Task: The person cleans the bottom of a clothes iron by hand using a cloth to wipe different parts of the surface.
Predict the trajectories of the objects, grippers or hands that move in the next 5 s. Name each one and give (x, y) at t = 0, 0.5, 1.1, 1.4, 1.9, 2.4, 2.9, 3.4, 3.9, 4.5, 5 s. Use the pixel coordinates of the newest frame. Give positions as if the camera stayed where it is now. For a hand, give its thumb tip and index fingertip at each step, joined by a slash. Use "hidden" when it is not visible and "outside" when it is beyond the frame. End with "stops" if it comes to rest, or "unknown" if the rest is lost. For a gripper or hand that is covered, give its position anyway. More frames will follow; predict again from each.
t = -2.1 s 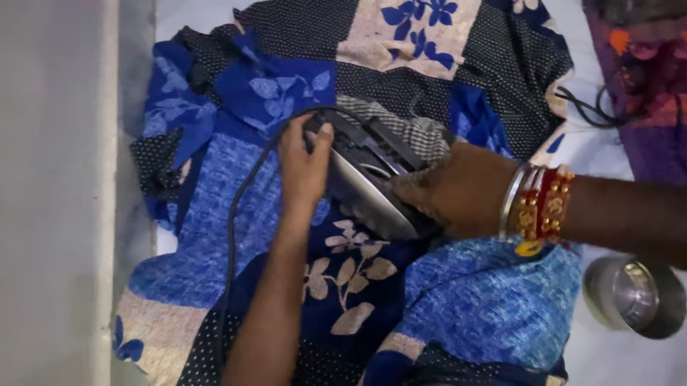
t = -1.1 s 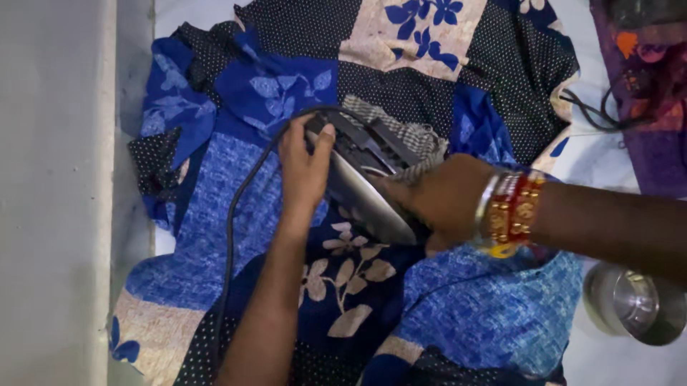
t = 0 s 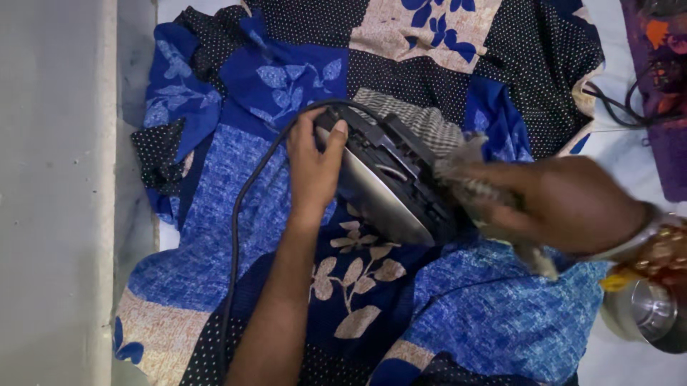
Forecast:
grey checked cloth: (445, 152) (444, 153) (418, 130) (412, 126) (417, 134) (485, 175) (418, 133) (415, 135) (456, 162) (413, 135) (412, 134)
right hand: (488, 203)/(465, 165) (492, 224)/(434, 197) (454, 200)/(414, 194) (452, 204)/(423, 194) (453, 207)/(434, 198) (510, 170)/(501, 162) (443, 204)/(434, 190) (439, 202)/(426, 192) (488, 166)/(476, 160) (442, 210)/(430, 197) (440, 201)/(428, 193)

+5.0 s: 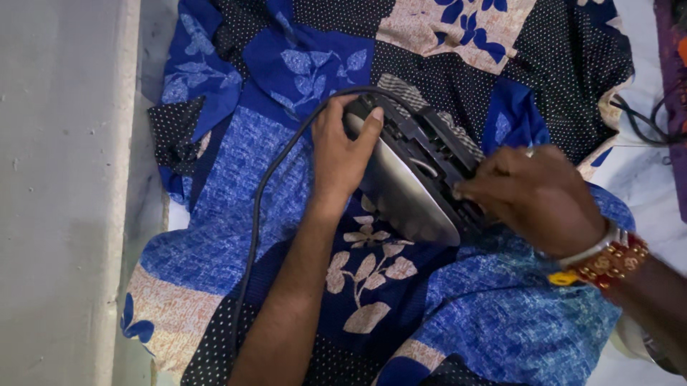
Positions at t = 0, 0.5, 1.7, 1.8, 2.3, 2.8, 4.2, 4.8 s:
grey checked cloth: (447, 127) (447, 125) (475, 147) (474, 149) (472, 133) (448, 105) (403, 92) (407, 91)
right hand: (470, 197)/(458, 189) (464, 187)/(451, 186) (520, 229)/(514, 215) (491, 237)/(487, 222) (467, 218)/(468, 207) (477, 116)/(470, 103) (395, 128)/(404, 105) (427, 140)/(424, 126)

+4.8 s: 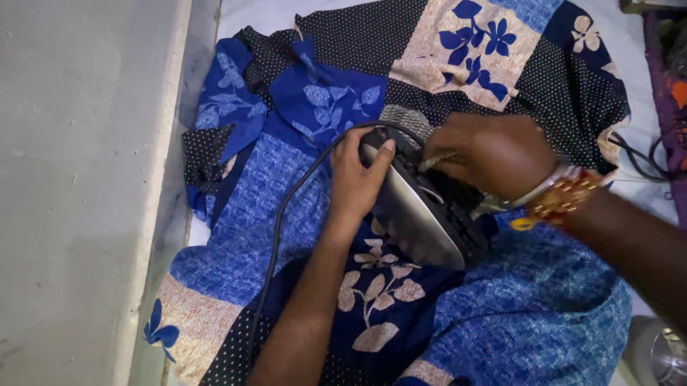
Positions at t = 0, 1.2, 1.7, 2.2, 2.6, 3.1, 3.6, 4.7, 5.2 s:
grey checked cloth: (416, 127) (417, 135) (405, 121) (431, 150) (431, 152) (441, 133) (406, 121) (411, 122) (422, 120)
right hand: (434, 170)/(432, 157) (466, 205)/(442, 175) (461, 215)/(431, 182) (469, 231)/(425, 177) (451, 221)/(419, 180) (462, 156)/(454, 143) (421, 168)/(414, 156) (415, 185)/(405, 166) (407, 187)/(396, 162)

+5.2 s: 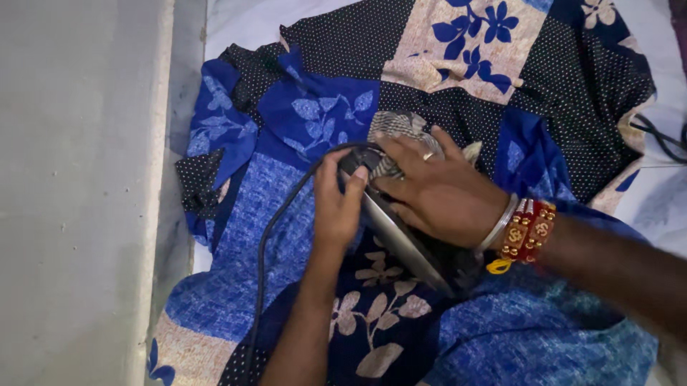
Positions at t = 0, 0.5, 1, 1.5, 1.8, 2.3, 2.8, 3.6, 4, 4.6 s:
black clothes iron: (406, 227) (408, 228) (408, 237) (408, 240) (413, 244) (409, 243) (393, 236) (407, 240) (418, 236) (411, 235)
grey checked cloth: (401, 137) (475, 164) (394, 93) (386, 129) (384, 129) (395, 117) (478, 100) (364, 125) (374, 120) (372, 122)
left hand: (364, 172)/(355, 154) (357, 180)/(351, 159) (354, 180)/(347, 157) (348, 175)/(349, 159) (350, 174)/(351, 159) (347, 173)/(347, 155) (328, 179)/(342, 164) (341, 175)/(345, 159) (352, 170)/(353, 155) (350, 168)/(351, 153)
right hand: (390, 211)/(377, 184) (499, 124)/(484, 137) (393, 198)/(371, 187) (395, 205)/(378, 186) (392, 215)/(378, 183) (393, 215)/(368, 191) (573, 45)/(541, 41) (391, 206)/(393, 194) (405, 196)/(395, 190) (384, 205)/(383, 196)

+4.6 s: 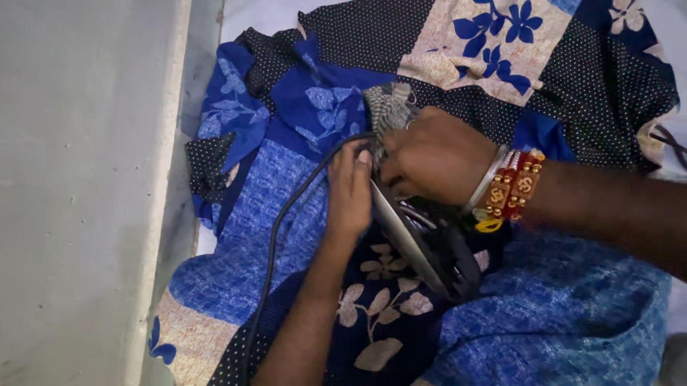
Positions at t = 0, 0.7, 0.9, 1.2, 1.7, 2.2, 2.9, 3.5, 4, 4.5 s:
black clothes iron: (422, 226) (423, 228) (420, 228) (426, 227) (424, 217) (416, 224) (422, 223) (412, 216) (417, 216) (418, 224)
grey checked cloth: (390, 110) (386, 113) (388, 117) (398, 115) (473, 127) (419, 124) (413, 120) (429, 131) (425, 132) (419, 124)
right hand: (397, 194)/(397, 186) (400, 186)/(404, 187) (405, 185)/(406, 180) (414, 187)/(418, 182) (510, 106)/(498, 106) (428, 206)/(403, 196) (431, 197)/(412, 197) (456, 220)/(426, 198) (456, 228)/(420, 196) (432, 212)/(413, 191)

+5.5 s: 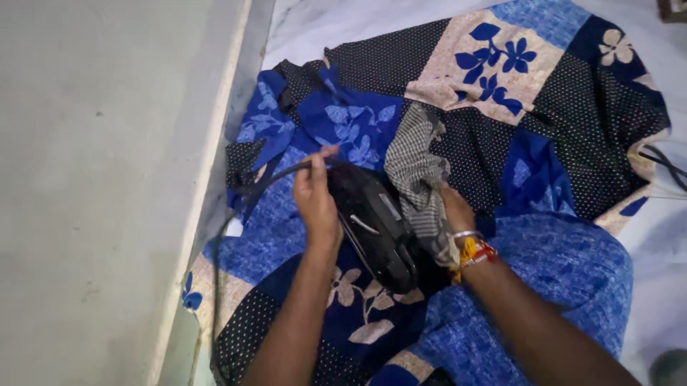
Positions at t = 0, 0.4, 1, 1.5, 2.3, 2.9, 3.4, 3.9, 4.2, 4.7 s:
black clothes iron: (372, 227) (389, 239) (442, 237) (411, 220) (399, 218) (418, 227) (421, 238) (428, 244) (424, 248) (420, 242)
grey checked cloth: (420, 180) (413, 147) (438, 167) (484, 146) (461, 162) (457, 150) (464, 166) (463, 173) stops
left hand: (320, 158)/(325, 148) (336, 174)/(363, 184) (427, 304)/(411, 249) (374, 229)/(368, 201) (391, 178)/(387, 154) (418, 198)/(423, 168) (424, 216)/(431, 188) (425, 221)/(437, 195) stops
right hand: (445, 183)/(429, 185) (396, 143)/(388, 142) (476, 169)/(460, 168) (543, 114)/(530, 111) (470, 145)/(463, 137) (479, 197)/(463, 170) (502, 224)/(482, 202) (520, 258)/(472, 210) (527, 262)/(473, 215) (516, 260)/(473, 210)

